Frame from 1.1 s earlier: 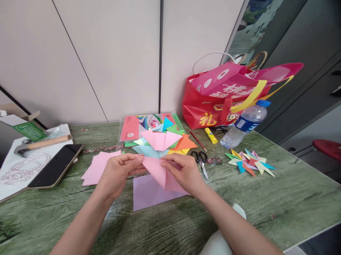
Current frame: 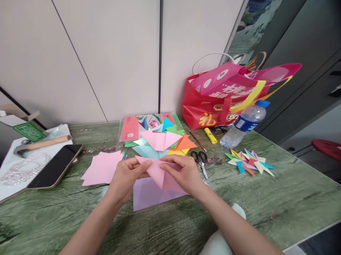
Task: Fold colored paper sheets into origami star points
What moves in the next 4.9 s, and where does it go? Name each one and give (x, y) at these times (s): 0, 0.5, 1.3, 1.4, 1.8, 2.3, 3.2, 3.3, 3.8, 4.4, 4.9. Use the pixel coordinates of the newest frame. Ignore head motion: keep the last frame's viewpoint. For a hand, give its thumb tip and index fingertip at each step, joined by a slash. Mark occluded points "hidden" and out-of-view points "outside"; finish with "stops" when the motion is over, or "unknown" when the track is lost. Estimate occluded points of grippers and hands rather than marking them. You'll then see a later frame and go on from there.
pink paper sheet: (163, 176) (164, 177) (167, 179) (167, 179) (167, 175) (167, 188) (157, 212) (153, 213) (155, 204) (165, 186) (155, 163)
left hand: (154, 161)/(154, 163) (153, 161)/(154, 163) (161, 166)/(161, 169) (162, 166)/(162, 169) (164, 166)/(166, 176) (163, 171)/(156, 187) (162, 187)/(141, 192) (159, 189)/(137, 191) (159, 182)/(140, 190) (161, 172)/(154, 189) (142, 154)/(143, 161)
right hand: (161, 166)/(159, 162) (161, 166)/(159, 163) (163, 162)/(164, 161) (163, 161)/(165, 160) (166, 157)/(167, 156) (163, 167)/(163, 158) (164, 168)/(164, 159) (166, 166)/(166, 158) (167, 154)/(166, 155) (166, 156)/(169, 158) (171, 149)/(167, 149)

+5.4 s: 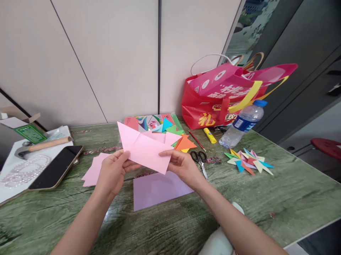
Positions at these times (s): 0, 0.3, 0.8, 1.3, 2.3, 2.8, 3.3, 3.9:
pink paper sheet: (147, 150) (147, 147) (154, 149) (152, 179) (161, 188) stops
left hand: (134, 152)/(135, 152) (140, 153)/(140, 154) (151, 168)/(154, 149) (143, 157)/(153, 173) (166, 172)/(161, 183) (166, 172)/(161, 186) unknown
right hand: (163, 167)/(159, 157) (162, 164)/(165, 159) (173, 149)/(180, 137) (166, 157)/(166, 148) (163, 159)/(161, 157) stops

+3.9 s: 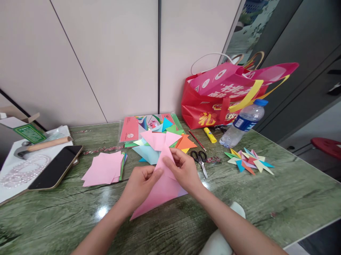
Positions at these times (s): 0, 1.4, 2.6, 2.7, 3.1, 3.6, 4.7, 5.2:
left hand: (165, 169)/(160, 185) (164, 171)/(153, 185) (165, 172)/(158, 186) (165, 172)/(159, 187) (165, 174)/(162, 188) (167, 174)/(159, 188) stops
right hand: (164, 159)/(162, 155) (169, 153)/(168, 151) (168, 155)/(168, 153) (169, 153)/(169, 152) (172, 150)/(170, 151) (173, 149)/(172, 151) stops

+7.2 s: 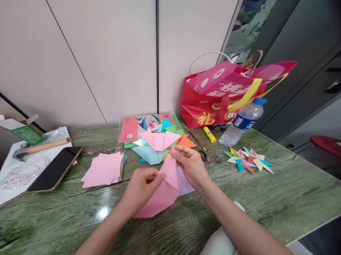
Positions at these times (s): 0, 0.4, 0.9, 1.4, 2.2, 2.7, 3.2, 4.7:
pink paper sheet: (161, 190) (160, 190) (157, 187) (155, 183) (151, 174) (159, 175) (162, 194) (149, 174)
left hand: (166, 174)/(162, 189) (166, 174)/(157, 188) (161, 168)/(155, 183) (157, 165)/(150, 180) (149, 160)/(146, 172) (158, 164)/(155, 176) (161, 169)/(158, 173) (130, 147)/(134, 147)
right hand: (171, 152)/(172, 148) (173, 152)/(175, 152) (163, 159)/(164, 162) (162, 161)/(165, 162) (162, 161)/(164, 165) (164, 157)/(164, 160) (159, 170)/(160, 174) (161, 164)/(162, 165)

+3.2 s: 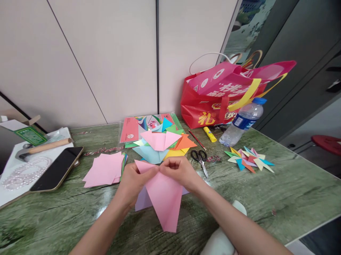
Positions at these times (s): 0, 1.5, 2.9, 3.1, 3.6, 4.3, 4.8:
pink paper sheet: (163, 193) (150, 173) (162, 141) stops
purple paper sheet: (143, 200) (143, 200) (156, 166) (166, 161) (167, 158) (165, 173) (165, 174)
left hand: (162, 169)/(159, 173) (132, 147)/(135, 147) (144, 159)/(145, 157) (148, 160)/(150, 154) (159, 165)/(158, 153) (157, 163)/(154, 156) (157, 164)/(149, 154)
right hand: (160, 170)/(161, 173) (161, 164)/(162, 165) (153, 179)/(154, 167) (150, 190)/(148, 177) (158, 167)/(155, 166) (160, 164)/(163, 165) (162, 165)/(161, 159)

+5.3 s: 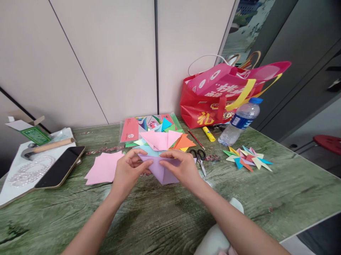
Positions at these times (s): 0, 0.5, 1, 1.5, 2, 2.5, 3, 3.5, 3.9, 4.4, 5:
left hand: (155, 162)/(147, 156) (154, 161)/(146, 155) (151, 158)/(147, 153) (150, 157)/(149, 155) (149, 157)/(148, 156) (146, 154)/(146, 156) (160, 163)/(159, 161) (160, 162)/(161, 160) (162, 164)/(161, 174) unknown
right hand: (160, 162)/(159, 158) (161, 162)/(159, 159) (163, 160)/(160, 158) (164, 160)/(161, 158) (164, 160)/(161, 157) (163, 160)/(162, 157) (163, 160)/(162, 158) (163, 159)/(164, 156) (166, 154)/(169, 150) (168, 153)/(171, 149) (164, 157)/(166, 153)

